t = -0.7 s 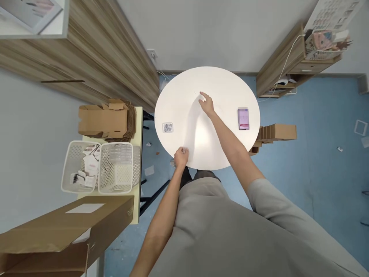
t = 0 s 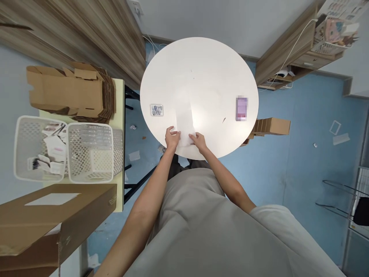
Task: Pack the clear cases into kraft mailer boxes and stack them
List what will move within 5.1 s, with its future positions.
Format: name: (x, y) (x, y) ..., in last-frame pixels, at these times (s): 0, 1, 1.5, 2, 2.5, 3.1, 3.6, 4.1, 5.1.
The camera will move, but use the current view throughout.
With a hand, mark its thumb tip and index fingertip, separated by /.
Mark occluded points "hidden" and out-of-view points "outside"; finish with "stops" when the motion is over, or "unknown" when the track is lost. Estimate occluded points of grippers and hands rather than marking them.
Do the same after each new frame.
white foam wrapping sheet: (184, 117) (189, 121) (190, 119) (192, 113) (187, 112) stops
right hand: (188, 134)/(191, 136) (189, 137)/(190, 136) (207, 135)/(206, 136) (204, 139)/(205, 138) (197, 115)/(197, 113) (198, 116)/(198, 113) (193, 113)/(198, 104) (186, 114)/(191, 102) (185, 98)/(192, 88)

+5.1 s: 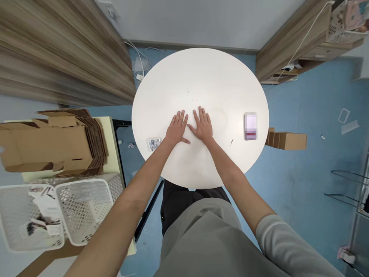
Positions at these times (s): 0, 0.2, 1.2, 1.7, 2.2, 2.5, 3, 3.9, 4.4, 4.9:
white foam wrapping sheet: (189, 135) (189, 135) (189, 135) (189, 135) (197, 136) (200, 137) (187, 128) (186, 134) stops
small clear plastic case: (154, 144) (154, 144) (161, 150) (192, 167) (193, 167) (193, 167) hidden hidden hidden hidden
left hand: (194, 143)/(187, 113) (194, 144)/(186, 114) (168, 154)/(162, 139) (192, 170)/(194, 156) stops
right hand: (187, 123)/(193, 110) (187, 123)/(193, 110) (190, 163)/(192, 144) (201, 169)/(205, 153) (213, 163)/(212, 165) (210, 165)/(211, 166) (186, 169)/(187, 171) (193, 161)/(199, 168) (193, 160)/(198, 167) (198, 165)/(192, 158)

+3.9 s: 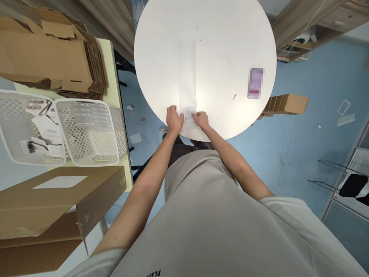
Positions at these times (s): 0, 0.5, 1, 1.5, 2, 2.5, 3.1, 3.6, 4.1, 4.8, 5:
white foam wrapping sheet: (187, 85) (187, 84) (187, 83) (181, 83) (180, 80) (179, 79) (186, 96) (185, 90) (188, 90) (189, 106) (188, 105)
left hand: (182, 113)/(180, 107) (187, 126)/(190, 110) (187, 123)/(190, 108) (186, 110)/(184, 112) (184, 105)/(181, 109) (186, 106)/(189, 97) (190, 124)/(190, 112) (187, 110)/(185, 114) (189, 104)/(186, 95) (193, 127)/(192, 114) (192, 119)/(189, 114)
right hand: (192, 113)/(197, 118) (192, 113)/(196, 118) (196, 117)/(190, 110) (192, 108)/(193, 109) (193, 106)/(194, 105) (190, 108)/(185, 102) (194, 123)/(191, 115) (192, 108)/(192, 105) (192, 101)/(190, 99) (195, 125)/(192, 117) (196, 119)/(194, 113)

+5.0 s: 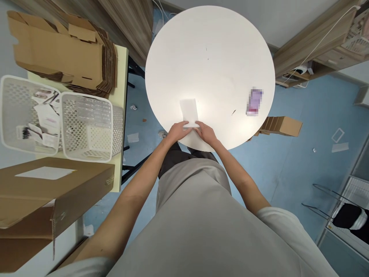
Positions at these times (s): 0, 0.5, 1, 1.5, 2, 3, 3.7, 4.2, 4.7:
white foam wrapping sheet: (189, 114) (188, 111) (190, 113) (190, 118) (190, 114) (167, 82) (161, 81) stops
left hand: (191, 128)/(189, 123) (186, 119)/(185, 120) (189, 126)/(192, 112) (189, 125)/(188, 119) (183, 121)/(180, 118) (160, 81)/(160, 78) (124, 68)/(131, 66) (109, 77)/(101, 67) (99, 76)/(104, 78)
right hand: (195, 128)/(194, 123) (194, 116)/(197, 117) (192, 125)/(190, 115) (193, 126)/(193, 121) (192, 112)/(195, 106) (167, 85)/(171, 86) (156, 79)/(164, 79) (107, 82)/(107, 74) (110, 91)/(107, 86)

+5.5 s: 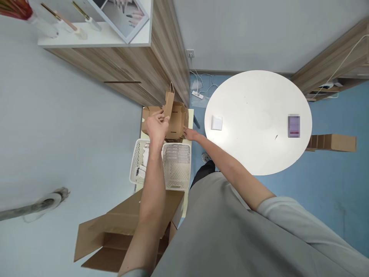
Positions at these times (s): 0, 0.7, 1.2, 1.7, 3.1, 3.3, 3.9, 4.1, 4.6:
kraft mailer box: (164, 112) (252, 129) (252, 134) stops
left hand: (166, 118)/(168, 117) (240, 146)/(241, 146) (241, 150)/(240, 150) (239, 153)/(239, 151) (234, 149)/(239, 145) (231, 146)/(228, 136) (240, 144)/(235, 144) (235, 145)/(234, 144) (235, 147)/(234, 137)
right hand: (184, 136)/(182, 132) (268, 152)/(266, 143) (249, 151)/(246, 145) (256, 149)/(255, 144) (246, 154)/(254, 134) (246, 151)/(253, 135) stops

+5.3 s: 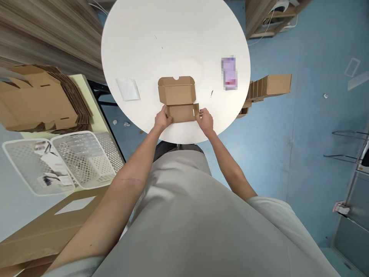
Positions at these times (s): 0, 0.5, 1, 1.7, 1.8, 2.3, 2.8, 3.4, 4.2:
white foam wrapping sheet: (128, 89) (128, 89) (128, 89) (127, 90) (129, 91) (133, 89) (159, 115) (173, 116) (172, 116)
left hand: (169, 119)/(167, 105) (171, 120)/(169, 105) (172, 120)/(170, 105) (135, 96)/(123, 93) (134, 93)/(119, 92) (134, 94)/(126, 87) (158, 115)/(155, 109) (169, 116)/(169, 115) (170, 115)/(169, 111)
right hand: (198, 113)/(197, 113) (192, 112)/(193, 115) (195, 114)/(194, 116) (189, 117)/(190, 126) (191, 120)/(191, 129) (197, 130)/(197, 135) (161, 118)/(172, 104) (177, 115)/(181, 113) (178, 115)/(179, 116)

